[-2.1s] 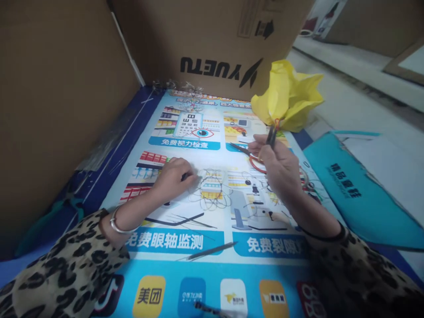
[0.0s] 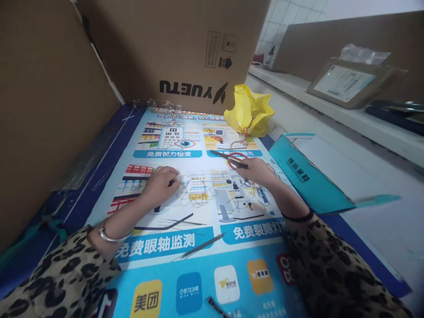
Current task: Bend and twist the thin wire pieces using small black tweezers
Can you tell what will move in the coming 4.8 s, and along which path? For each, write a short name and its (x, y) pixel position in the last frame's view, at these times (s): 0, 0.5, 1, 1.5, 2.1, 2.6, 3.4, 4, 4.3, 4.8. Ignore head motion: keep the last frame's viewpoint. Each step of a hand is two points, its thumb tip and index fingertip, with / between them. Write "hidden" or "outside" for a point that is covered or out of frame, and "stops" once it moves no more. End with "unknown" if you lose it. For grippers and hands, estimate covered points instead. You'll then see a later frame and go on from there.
small black pliers with yellow handles: (243, 165) (238, 173) (232, 170) (230, 163) (225, 191) (205, 218) stops
left hand: (179, 182)/(176, 187) (179, 182)/(177, 187) (179, 182)/(176, 187) (179, 181)/(176, 187) (174, 174)/(175, 176) (171, 228)/(174, 227) (170, 226)/(168, 228) (172, 224)/(171, 226) (173, 225)/(174, 228) (172, 221)/(172, 228)
right hand: (237, 170)/(237, 170) (232, 177)/(234, 176) (227, 173)/(232, 174) (224, 163)/(229, 166) (216, 194)/(217, 195) (201, 224)/(204, 220) (201, 221)/(204, 220) (199, 223)/(204, 222) stops

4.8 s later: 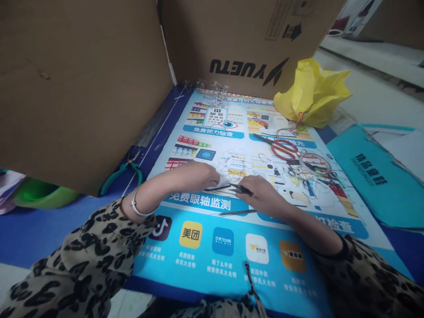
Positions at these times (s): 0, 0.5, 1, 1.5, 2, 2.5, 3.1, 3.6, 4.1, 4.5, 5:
small black pliers with yellow handles: (245, 191) (246, 190) (258, 162) (257, 141) (255, 147) (254, 148) (258, 146) stops
short thin wire piece: (219, 190) (228, 182) (241, 156) (246, 137) (244, 146) (245, 150) (242, 144) stops
left hand: (216, 183)/(213, 189) (219, 181)/(216, 185) (237, 155)/(234, 156) (240, 136)/(237, 138) (238, 150)/(236, 150) (237, 151)/(237, 152) (238, 143)/(237, 145) (240, 139)/(239, 141) stops
right hand: (236, 193)/(240, 194) (238, 191)/(240, 193) (247, 167)/(248, 170) (249, 147)/(254, 150) (249, 152)/(249, 153) (248, 152)/(249, 153) (245, 147)/(246, 147) (246, 141)/(248, 142) (247, 140)/(249, 141) (246, 142)/(248, 143) (245, 143)/(247, 144)

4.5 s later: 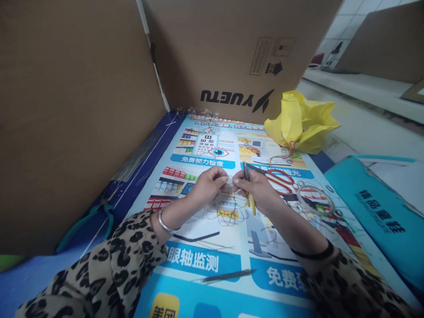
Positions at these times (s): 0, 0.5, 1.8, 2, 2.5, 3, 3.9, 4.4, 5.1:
small black pliers with yellow handles: (248, 183) (247, 184) (254, 186) (248, 188) (246, 189) (246, 189) (246, 192) (245, 190) (246, 188)
short thin wire piece: (231, 179) (231, 180) (228, 180) (229, 184) (230, 187) (230, 187) (231, 189) (229, 184) (229, 180)
right hand: (234, 180)/(236, 180) (233, 182)/(235, 182) (240, 183)/(243, 187) (245, 184)/(248, 185) (245, 184)/(249, 187) (244, 184)/(249, 187) (242, 184)/(246, 183) (244, 184)/(246, 186) (244, 183)/(248, 187)

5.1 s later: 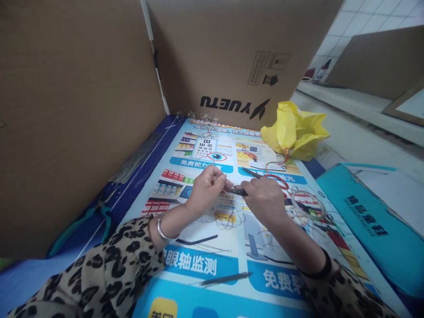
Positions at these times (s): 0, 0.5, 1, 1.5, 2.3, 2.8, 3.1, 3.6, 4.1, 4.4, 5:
short thin wire piece: (228, 184) (227, 187) (228, 188) (227, 186) (227, 186) (229, 186) (229, 187) (230, 190) (231, 191) (225, 188) (224, 195)
left hand: (227, 175)/(223, 179) (225, 178)/(221, 180) (226, 178)/(222, 181) (226, 177)/(223, 180) (226, 175)/(223, 177) (228, 178)/(223, 181) (228, 178)/(223, 181) (229, 183)/(228, 185) (229, 184)/(229, 185) (224, 181)/(221, 183) (226, 187)/(222, 190)
right hand: (243, 187)/(246, 191) (244, 187)/(248, 188) (240, 188)/(246, 193) (239, 194)/(244, 198) (241, 194)/(249, 200) (246, 190)/(248, 195) (245, 192)/(247, 195) (236, 198)/(246, 205) (234, 202)/(244, 212) (243, 189)/(247, 194) (241, 191)/(246, 194)

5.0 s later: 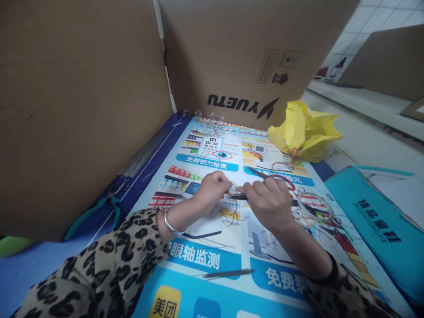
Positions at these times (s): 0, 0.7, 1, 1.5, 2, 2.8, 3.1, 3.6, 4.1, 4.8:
small black pliers with yellow handles: (245, 196) (245, 197) (245, 196) (246, 201) (262, 189) (251, 195) (252, 199) (259, 204) stops
short thin wire piece: (229, 192) (229, 192) (231, 189) (238, 194) (236, 179) (228, 190) hidden hidden hidden hidden
left hand: (231, 184)/(227, 187) (232, 185)/(227, 187) (234, 180)/(229, 184) (236, 191)/(238, 197) (233, 178)/(233, 181) (222, 189)/(219, 186) (226, 189)/(222, 191) (230, 186)/(226, 189) (237, 192)/(228, 189) (237, 192)/(230, 189)
right hand: (246, 189)/(251, 192) (245, 189)/(250, 193) (245, 189)/(249, 195) (242, 200)/(248, 204) (246, 188)/(248, 192) (244, 190)/(240, 191) (243, 191)/(239, 191) (247, 194)/(243, 191) unknown

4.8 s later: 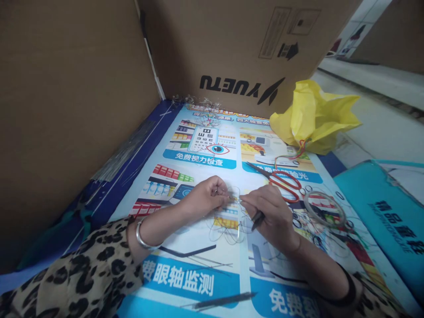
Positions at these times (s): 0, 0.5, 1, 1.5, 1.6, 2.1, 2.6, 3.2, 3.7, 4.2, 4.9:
small black pliers with yellow handles: (260, 217) (256, 219) (253, 224) (252, 226) (253, 228) (252, 226) (254, 229) (249, 228) (250, 228) (257, 211) (274, 193)
left hand: (234, 199)/(226, 194) (234, 201)/(227, 196) (234, 203)/(228, 198) (232, 206)/(228, 200) (232, 206)/(228, 200) (229, 207)/(228, 200) (228, 208)/(228, 199) (228, 209)/(228, 201) (228, 209)/(229, 204) (230, 209)/(226, 213) (226, 206)/(223, 209)
right hand: (245, 204)/(240, 201) (243, 205)/(238, 202) (246, 207)/(236, 204) (246, 208)/(236, 207) (246, 210)/(236, 208) (246, 208)/(236, 206) (245, 212)/(236, 209) (247, 209)/(235, 208) (247, 210)/(235, 210) (244, 203)/(238, 204) (257, 186)/(249, 189)

